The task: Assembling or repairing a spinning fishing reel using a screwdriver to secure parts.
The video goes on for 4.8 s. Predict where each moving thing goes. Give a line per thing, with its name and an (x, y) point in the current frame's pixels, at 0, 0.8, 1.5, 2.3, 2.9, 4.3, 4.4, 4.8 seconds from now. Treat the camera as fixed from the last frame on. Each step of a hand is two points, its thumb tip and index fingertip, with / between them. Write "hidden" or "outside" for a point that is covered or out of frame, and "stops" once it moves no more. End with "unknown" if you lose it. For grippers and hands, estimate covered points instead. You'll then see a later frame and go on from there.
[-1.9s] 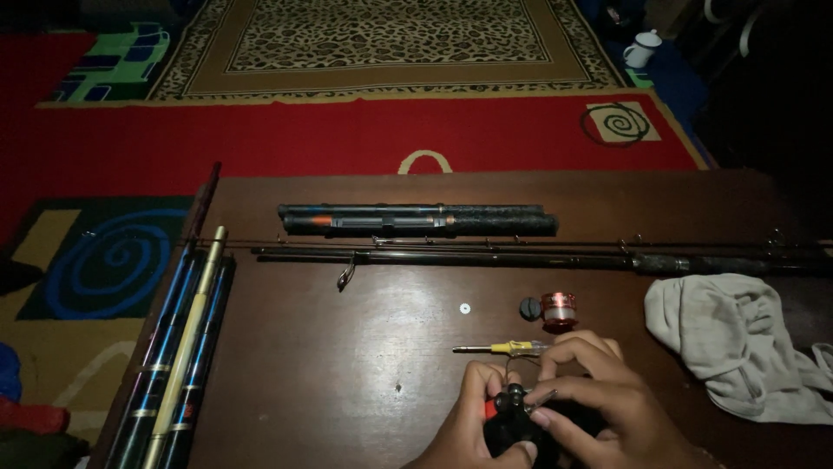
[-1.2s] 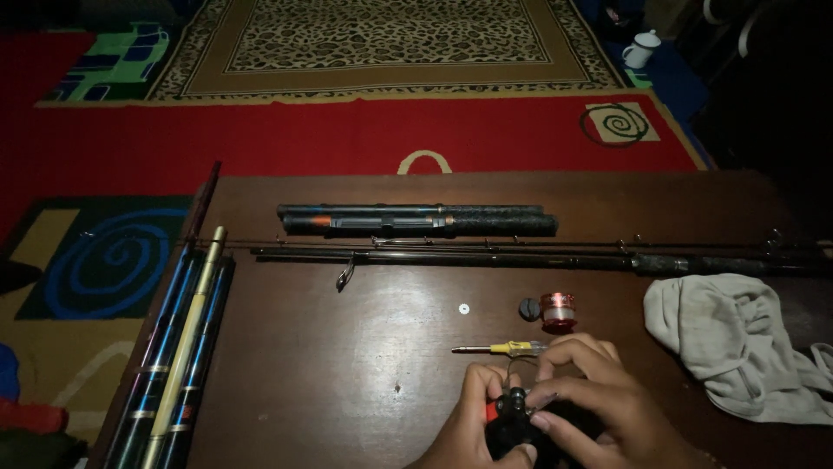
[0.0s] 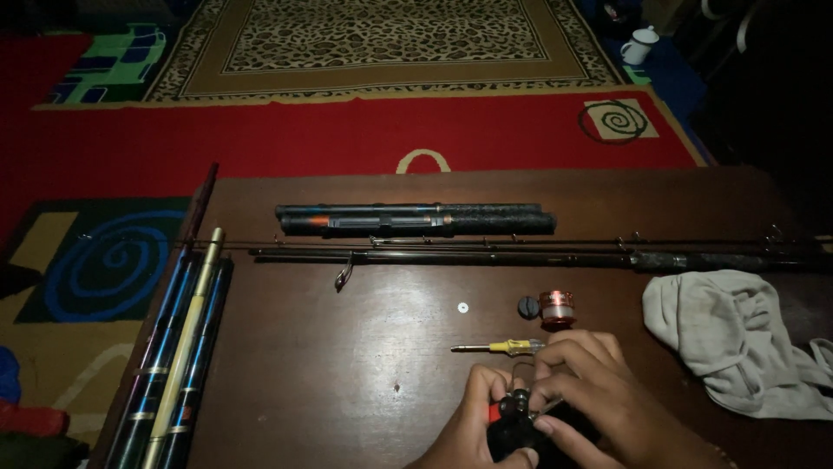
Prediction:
left hand: (528, 451)/(502, 400) (514, 441)/(497, 396) (515, 437)/(495, 394) (513, 443)/(494, 388) (515, 442)/(485, 399) (507, 433)/(485, 396) (513, 435)/(487, 397) (519, 439)/(491, 399)
right hand: (543, 426)/(536, 412) (534, 422)/(530, 407) (540, 419)/(527, 405) (575, 411)/(559, 381) (535, 433)/(529, 415) (524, 424)/(523, 408) (527, 420)/(524, 405) (530, 428)/(527, 406)

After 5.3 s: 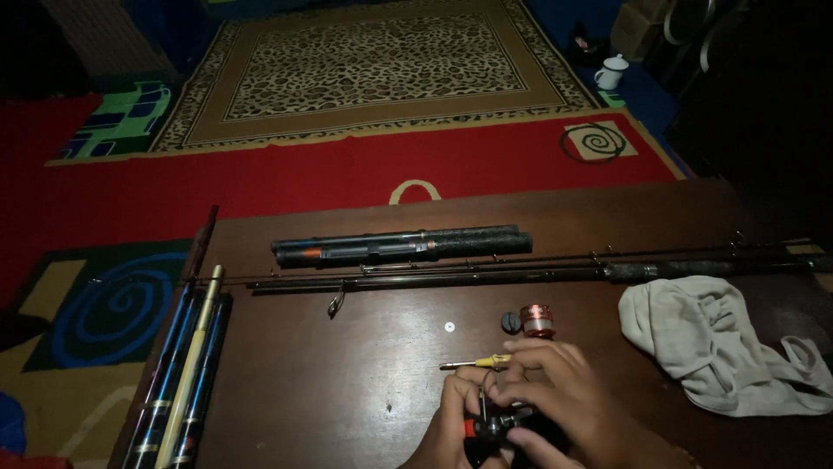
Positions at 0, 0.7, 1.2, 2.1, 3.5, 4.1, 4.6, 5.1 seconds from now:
black spinning fishing reel: (492, 431) (494, 432) (493, 434) (493, 434) (457, 397) (417, 374) (439, 385) (441, 389)
small metal wrench: hidden hidden hidden hidden hidden hidden (499, 356) (480, 371)
left hand: (507, 446)/(478, 408) (509, 443)/(483, 410) (513, 451)/(479, 413) (517, 446)/(483, 410) (461, 428)/(448, 377) (429, 405)/(406, 368) (452, 408)/(433, 358) (455, 410)/(429, 377)
right hand: (515, 440)/(498, 400) (511, 430)/(514, 418) (516, 440)/(503, 411) (515, 432)/(513, 414) (538, 408)/(511, 389) (524, 393)/(515, 384) (575, 406)/(532, 347) (556, 422)/(513, 381)

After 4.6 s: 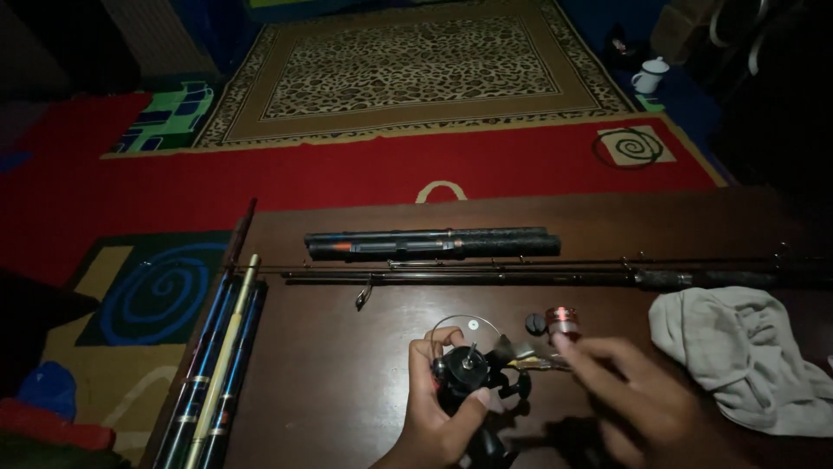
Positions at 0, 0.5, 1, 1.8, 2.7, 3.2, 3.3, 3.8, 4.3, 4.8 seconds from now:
black spinning fishing reel: (467, 374) (468, 378) (471, 379) (471, 380) (479, 394) (483, 394) (481, 391) (487, 406) (479, 393) (485, 406)
small metal wrench: (527, 349) (508, 362) (506, 370) (512, 375) (518, 410) (525, 408) (520, 409) (525, 411) (516, 412) (525, 420)
left hand: (479, 397)/(462, 347) (482, 399)/(457, 365) (483, 395)/(455, 368) (477, 403)/(451, 371) (479, 414)/(455, 389) (492, 406)/(465, 390) (483, 408)/(470, 400) (493, 423)/(464, 402) (486, 417)/(463, 397) (494, 429)/(461, 431)
right hand: (603, 403)/(562, 341) (584, 417)/(541, 373) (588, 437)/(538, 390) (610, 446)/(547, 392) (574, 455)/(550, 439) (578, 461)/(564, 443) (573, 463)/(562, 441) (591, 457)/(563, 430) (565, 464)/(555, 445) (575, 463)/(561, 452)

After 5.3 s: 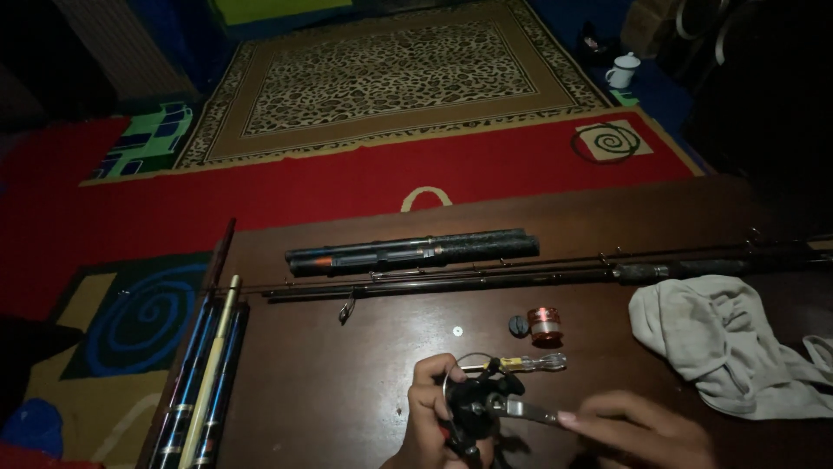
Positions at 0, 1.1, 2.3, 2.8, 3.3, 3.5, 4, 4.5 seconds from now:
small metal wrench: (528, 412) (518, 413) (514, 417) (504, 428) (515, 418) (517, 407) (521, 410) (501, 427)
left hand: (467, 413)/(452, 396) (482, 431)/(454, 417) (481, 414)/(448, 397) (458, 413)/(447, 418) (484, 427)/(456, 422) (480, 424)/(455, 406) (469, 426)/(446, 404) (472, 420)/(449, 429)
right hand: (595, 458)/(563, 430) (582, 436)/(552, 416) (553, 456)/(555, 461) (541, 468)/outside (581, 444)/(552, 437) (596, 441)/(557, 417) outside/(561, 460) (547, 436)/outside

